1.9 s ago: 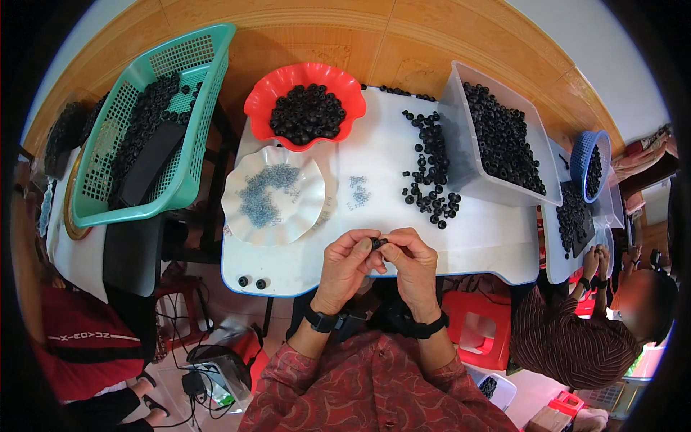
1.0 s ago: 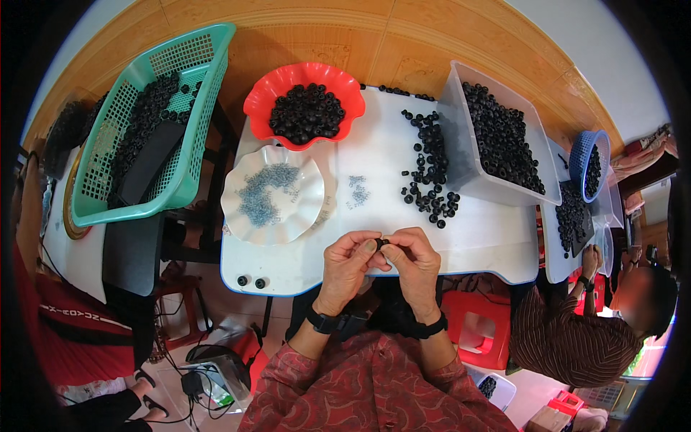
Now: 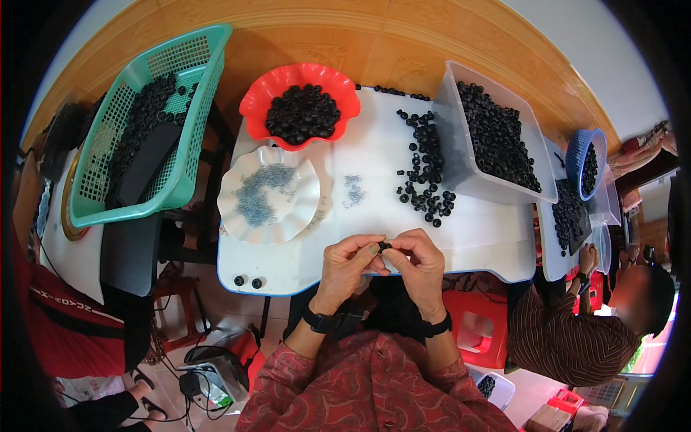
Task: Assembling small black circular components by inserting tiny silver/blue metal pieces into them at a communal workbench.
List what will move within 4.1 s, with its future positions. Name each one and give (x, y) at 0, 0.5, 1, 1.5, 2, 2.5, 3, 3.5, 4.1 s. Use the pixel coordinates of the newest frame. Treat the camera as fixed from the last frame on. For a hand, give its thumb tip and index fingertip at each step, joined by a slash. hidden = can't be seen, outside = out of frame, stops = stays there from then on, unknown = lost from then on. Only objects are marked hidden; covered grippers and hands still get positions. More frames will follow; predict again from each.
black round plastic housing: (382, 246) (377, 246) (371, 246) (365, 246) (372, 256) (377, 263) (351, 230) hidden hidden
left hand: (373, 246)/(382, 237) (379, 247)/(386, 237) (379, 250)/(386, 241) (359, 246)/(371, 236) (366, 258)/(377, 245) (371, 262)/(378, 250) (343, 223)/(354, 218) (303, 122)/(314, 129) (336, 214)/(333, 210)
right hand: (387, 252)/(392, 244) (384, 256)/(390, 249) (386, 256)/(389, 248) (385, 257)/(390, 242) (346, 266)/(365, 241) (352, 263)/(371, 239) (384, 250)/(394, 232) (402, 237)/(406, 231) (402, 237)/(406, 231)

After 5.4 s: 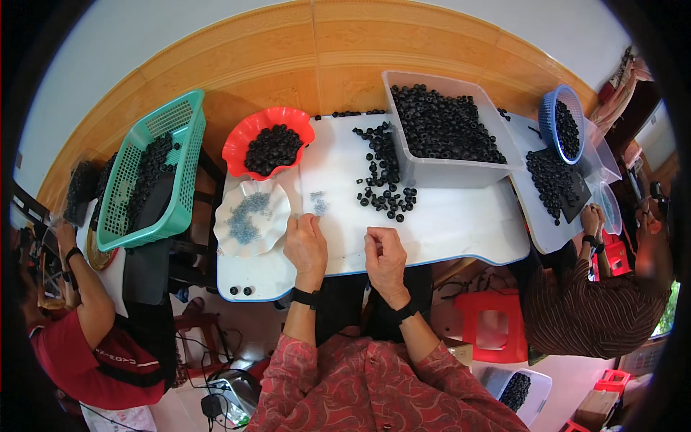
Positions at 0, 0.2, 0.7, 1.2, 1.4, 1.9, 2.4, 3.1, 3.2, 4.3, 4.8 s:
left hand: (316, 219)/(312, 217) (316, 219)/(311, 214) (319, 220)/(317, 216) (312, 224)/(314, 224) (311, 224)/(315, 225) (316, 220)/(313, 223) (315, 220)/(312, 226) (330, 222)/(325, 221) (329, 222)/(324, 221) (358, 231)/(357, 229) (365, 213)/(362, 200)

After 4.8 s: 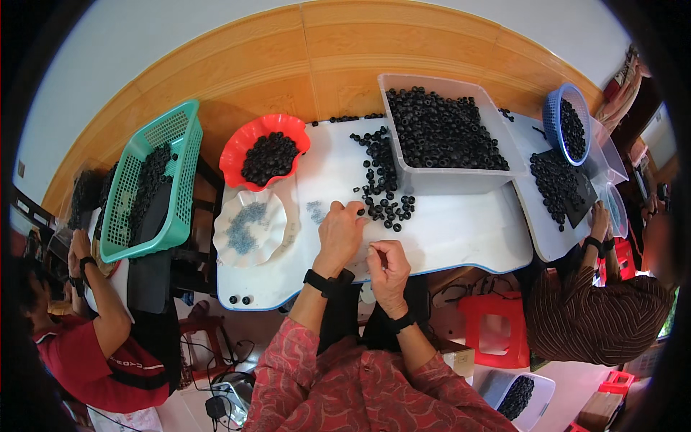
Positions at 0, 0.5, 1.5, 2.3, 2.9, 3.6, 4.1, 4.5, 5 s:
black round plastic housing: (361, 213) (353, 222) (334, 260) (335, 280) (333, 279) (329, 269) stops
small black plastic insert: hidden hidden hidden hidden hidden (389, 224) (376, 224) (368, 224) (366, 226)
tiny silver-blue metal spring: (369, 245) (370, 245) (340, 256) hidden hidden hidden hidden hidden hidden
left hand: (363, 221)/(360, 208) (358, 227)/(353, 217) (327, 262)/(333, 249) (330, 279)/(337, 269) (329, 280)/(336, 269) (325, 270)/(333, 260) stops
right hand: (372, 252)/(374, 246) (371, 252)/(374, 246) (347, 264)/(345, 256) (344, 281)/(344, 274) (339, 276)/(339, 275) (392, 235)/(391, 222) (387, 232)/(383, 221) (376, 231)/(376, 221) (368, 230)/(369, 224)

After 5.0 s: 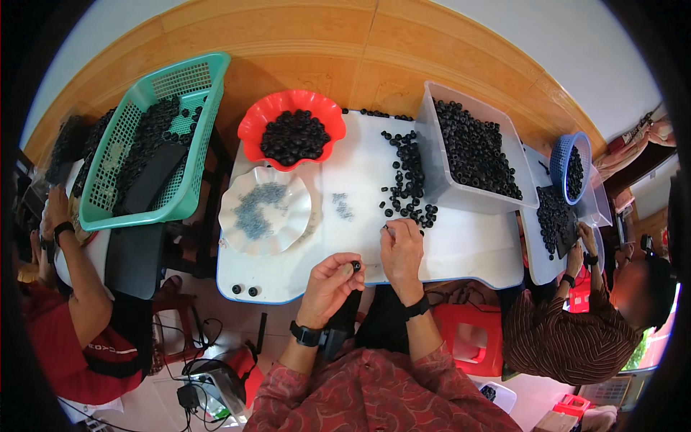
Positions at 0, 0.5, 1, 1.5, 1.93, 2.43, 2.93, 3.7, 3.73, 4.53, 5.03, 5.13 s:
small black plastic insert: (387, 227) (368, 252) (365, 260) (369, 266) (369, 267) (369, 267) (370, 270) (369, 273) (369, 273) hidden hidden hidden
right hand: (387, 232)/(390, 226) (372, 255)/(370, 241) (369, 262)/(364, 253) (374, 269)/(368, 261) (372, 271)/(369, 262) (371, 271)/(369, 262) (373, 273)/(370, 264) (371, 275)/(371, 267) (370, 276)/(370, 268) (368, 283)/(368, 273) (362, 288)/(368, 263) (355, 292)/(364, 263)

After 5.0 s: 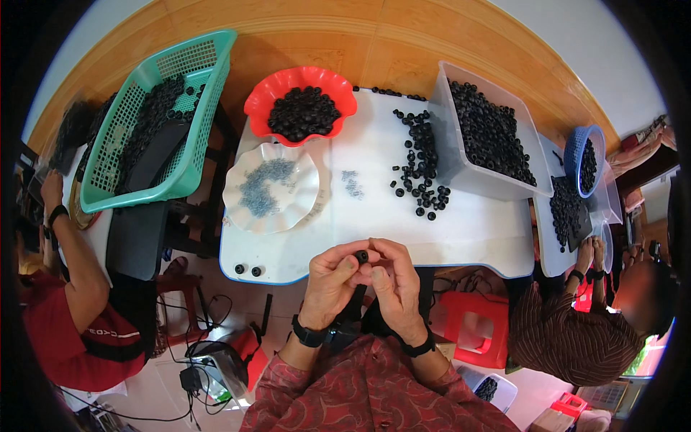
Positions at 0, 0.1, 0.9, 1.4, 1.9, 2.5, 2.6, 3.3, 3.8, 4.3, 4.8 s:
black round plastic housing: (361, 257) (365, 258) (374, 264) hidden hidden (388, 266) (389, 265) (387, 265) stops
left hand: (354, 257)/(365, 242) (356, 259)/(367, 243) (368, 269)/(377, 247) (363, 263)/(370, 243) (378, 270)/(381, 260) (382, 270)/(388, 255) (380, 270)/(388, 253) (381, 270)/(383, 255) stops
right hand: (371, 270)/(379, 243) (364, 274)/(374, 244) (357, 275)/(375, 240) (376, 269)/(372, 254) (382, 277)/(380, 265) (393, 269)/(390, 259) stops

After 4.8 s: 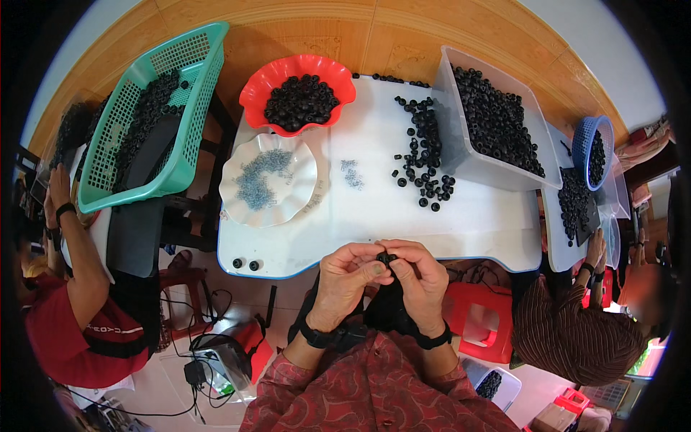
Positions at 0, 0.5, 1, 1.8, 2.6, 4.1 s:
black round plastic housing: (382, 258) (382, 257) (381, 257) (379, 258) (375, 257) (357, 256)
left hand: (379, 266)/(381, 248) (373, 263)/(379, 246) (370, 260)/(377, 247) (370, 260)/(377, 248) (379, 261)/(377, 244) (347, 250)/(366, 244)
right hand: (394, 260)/(391, 252) (393, 258)/(392, 249) (391, 259)/(389, 250) (388, 260)/(390, 251) (385, 264)/(386, 253) (381, 260)/(372, 246)

